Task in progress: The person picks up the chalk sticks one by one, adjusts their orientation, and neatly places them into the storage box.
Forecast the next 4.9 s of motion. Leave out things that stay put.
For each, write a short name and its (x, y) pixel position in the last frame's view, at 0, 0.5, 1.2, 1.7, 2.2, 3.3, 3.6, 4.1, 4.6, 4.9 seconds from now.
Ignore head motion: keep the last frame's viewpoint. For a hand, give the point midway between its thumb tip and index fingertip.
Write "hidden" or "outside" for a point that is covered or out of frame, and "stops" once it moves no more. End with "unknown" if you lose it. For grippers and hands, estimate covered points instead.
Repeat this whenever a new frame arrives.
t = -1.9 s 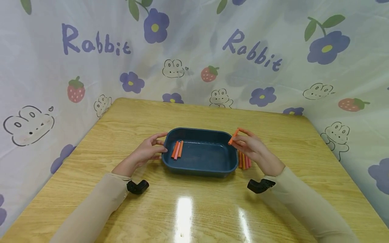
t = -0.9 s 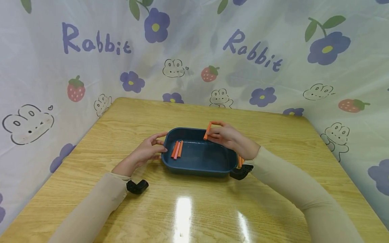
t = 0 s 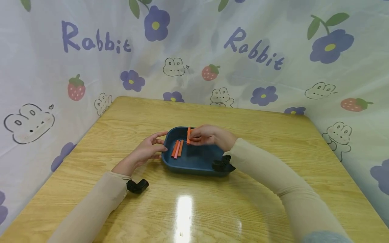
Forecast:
orange chalk stick: (188, 136) (186, 145) (183, 149) stops
pink chalk stick: (250, 161) (250, 161) (250, 161) (250, 161) (250, 161) (250, 161) (250, 158) (251, 156) (251, 151) (249, 147)
right hand: (182, 136) (179, 146) (179, 138) (193, 134) (221, 135) (245, 154) (243, 155) (244, 154) (247, 147) (246, 144)

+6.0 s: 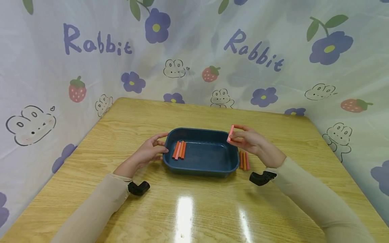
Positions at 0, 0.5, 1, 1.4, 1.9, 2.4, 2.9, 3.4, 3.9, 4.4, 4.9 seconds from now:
pink chalk stick: (230, 134) (219, 131) (205, 131) (196, 132) (188, 136) (187, 144) (190, 149) (186, 151) stops
right hand: (227, 130) (215, 128) (200, 130) (190, 130) (181, 137) (179, 146) (182, 150) (182, 145) (187, 137) (207, 137) (228, 143)

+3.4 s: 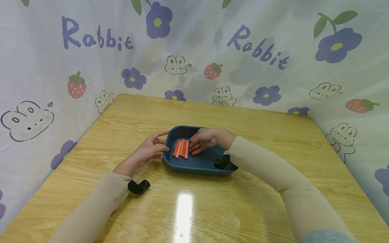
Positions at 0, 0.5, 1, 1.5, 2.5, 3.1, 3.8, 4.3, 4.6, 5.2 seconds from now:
pink chalk stick: (250, 161) (250, 161) (250, 161) (250, 161) (250, 161) (249, 160) (252, 158) (250, 151) (247, 146) (237, 138)
right hand: (183, 144) (188, 136) (208, 136) (230, 142) (249, 156) (243, 157) (246, 154) (246, 147) (243, 143) (233, 134)

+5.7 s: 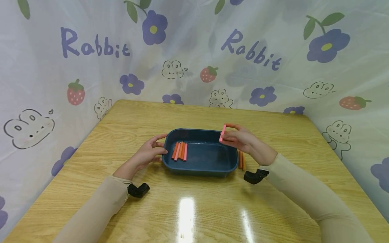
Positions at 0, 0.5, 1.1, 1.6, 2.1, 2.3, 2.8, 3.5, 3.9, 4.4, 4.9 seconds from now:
pink chalk stick: (222, 133) (211, 129) (199, 127) (189, 134) (188, 143) (189, 147) (188, 151) stops
right hand: (219, 130) (206, 126) (193, 126) (182, 134) (181, 147) (182, 150) (182, 149) (191, 141) (206, 143) (227, 147) (240, 152)

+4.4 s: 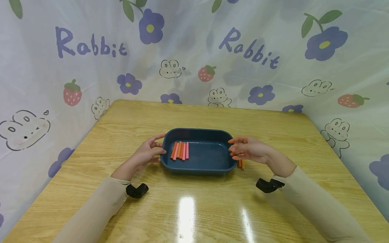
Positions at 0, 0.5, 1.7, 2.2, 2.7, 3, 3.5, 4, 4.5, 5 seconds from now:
yellow chalk stick: (243, 164) (243, 164) (244, 159) (244, 155) (242, 146) (239, 141) (227, 136) (213, 133) (202, 132) (193, 134)
right hand: (225, 146) (238, 151) (237, 157) (239, 152) (239, 144) (235, 139) (223, 133) (209, 129) (197, 130) (187, 135)

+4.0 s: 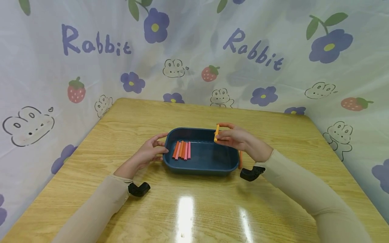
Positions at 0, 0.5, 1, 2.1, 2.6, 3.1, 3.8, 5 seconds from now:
yellow chalk stick: (216, 133) (205, 132) (196, 134) (191, 150) stops
right hand: (212, 130) (200, 130) (189, 134) (187, 147) (189, 139) (200, 137) (226, 141) (238, 153)

